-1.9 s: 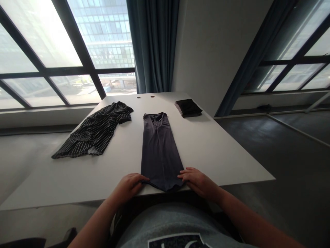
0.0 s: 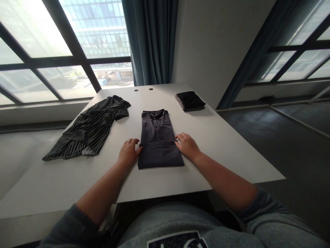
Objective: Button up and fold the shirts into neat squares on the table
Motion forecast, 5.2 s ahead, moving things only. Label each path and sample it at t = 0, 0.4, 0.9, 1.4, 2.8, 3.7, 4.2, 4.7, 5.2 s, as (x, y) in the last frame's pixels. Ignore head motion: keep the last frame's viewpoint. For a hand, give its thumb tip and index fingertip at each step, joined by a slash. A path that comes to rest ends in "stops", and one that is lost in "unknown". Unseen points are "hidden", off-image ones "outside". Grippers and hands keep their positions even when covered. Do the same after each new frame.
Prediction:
dark gray polo shirt: (159, 139) (158, 138) (158, 140) (158, 148) (160, 158) (160, 156) (160, 155) (160, 154) (161, 159)
left hand: (141, 147)/(140, 143) (158, 158)/(159, 147) (159, 163)/(160, 150) (160, 179)/(161, 163) (144, 120)/(140, 115) (147, 118)/(146, 116) (146, 119)/(146, 116) (145, 127)/(145, 123) (142, 144)/(147, 140)
right hand: (176, 142)/(175, 140) (165, 154)/(163, 144) (164, 159)/(161, 147) (166, 174)/(161, 160) (165, 119)/(166, 115) (162, 118)/(162, 111) (164, 118)/(164, 113) (167, 125)/(164, 118) (174, 141)/(165, 139)

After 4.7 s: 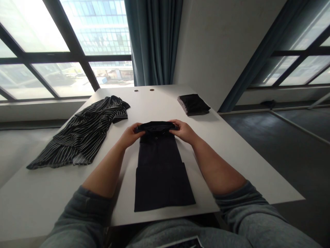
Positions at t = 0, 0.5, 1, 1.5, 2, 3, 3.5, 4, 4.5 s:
dark gray polo shirt: (161, 164) (162, 168) (161, 169) (161, 169) (161, 169) (160, 169) (160, 165) (161, 179) (162, 180)
left hand: (146, 133)/(145, 128) (141, 151)/(147, 147) (137, 154)/(147, 151) (154, 148)/(153, 137) (145, 144)/(142, 136) (144, 151)/(139, 139) (143, 153)/(140, 144) (133, 178)/(141, 181) (139, 184)/(146, 184)
right hand: (169, 131)/(167, 123) (177, 149)/(167, 147) (178, 148)/(168, 147) (162, 151)/(163, 137) (165, 149)/(167, 135) (171, 153)/(169, 137) (172, 153)/(170, 143) (179, 168)/(176, 173) (183, 173)/(174, 174)

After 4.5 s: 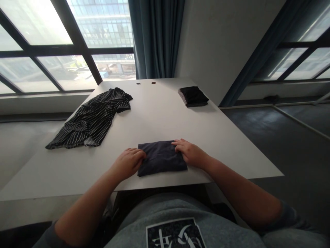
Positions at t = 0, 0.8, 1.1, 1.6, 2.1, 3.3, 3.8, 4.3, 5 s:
dark gray polo shirt: (161, 157) (160, 158) (160, 158) (159, 158) (159, 161) (188, 85) (191, 87) (194, 89) (194, 91)
left hand: (142, 160)/(148, 160) (159, 163)/(158, 149) (144, 156)/(139, 145) (144, 156)/(135, 141) (143, 159)/(140, 147) (148, 162)/(151, 155) (147, 162)/(151, 156) (146, 163)/(151, 156) (144, 143)/(146, 135)
right hand: (180, 153)/(171, 154) (167, 162)/(166, 148) (172, 155)/(174, 144) (173, 153)/(174, 142) (173, 155)/(171, 145) (196, 78)/(198, 73) unknown

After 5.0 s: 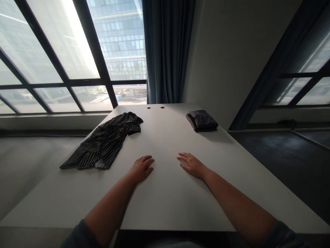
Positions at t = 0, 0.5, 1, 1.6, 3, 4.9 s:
black shirt with white stripes: (103, 141) (104, 141) (106, 140) (117, 150) (124, 153) (155, 168)
left hand: (152, 169)/(155, 160) (116, 154)/(110, 149) (123, 153)/(123, 154) (150, 161)/(150, 162) (167, 175)/(168, 173) (108, 159)/(107, 153)
right hand: (181, 165)/(176, 159) (182, 163)/(178, 157) (182, 163)/(178, 158) (182, 163)/(178, 158) (170, 163)/(164, 155) (185, 166)/(178, 162)

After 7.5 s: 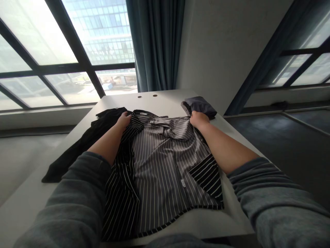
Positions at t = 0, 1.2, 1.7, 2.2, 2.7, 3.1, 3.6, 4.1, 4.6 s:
black shirt with white stripes: (161, 165) (156, 168) (152, 172) (150, 174) (152, 170) (152, 171) stops
left hand: (135, 115)/(132, 113) (138, 203)/(132, 197) (112, 200)/(114, 188) (125, 192)/(128, 183) (128, 192)/(130, 190) (135, 185)/(136, 186) (155, 170)/(155, 169) (158, 170)/(156, 169) (159, 173)/(157, 169)
right hand: (189, 118)/(192, 118) (198, 172)/(197, 172) (184, 200)/(180, 203) (188, 191)/(181, 190) (181, 178)/(174, 176) (182, 177)/(181, 181) (167, 170)/(162, 173) (158, 170)/(156, 174) (159, 169)/(158, 169)

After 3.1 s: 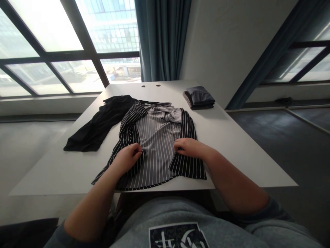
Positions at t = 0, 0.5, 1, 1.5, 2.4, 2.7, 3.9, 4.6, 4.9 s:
left hand: (140, 153)/(140, 154) (156, 144)/(156, 144) (159, 144)/(157, 144) (160, 146)/(158, 143) (157, 143)/(155, 142) (158, 142)/(155, 142) (159, 143)/(156, 138) (158, 141)/(154, 140) (157, 142)/(156, 145)
right hand: (179, 151)/(177, 153) (166, 144)/(162, 146) (159, 143)/(157, 146) (159, 143)/(158, 143) (160, 141)/(159, 142) (161, 142)/(160, 143) (160, 144)/(160, 143) (159, 142)/(159, 142) (166, 145)/(164, 145)

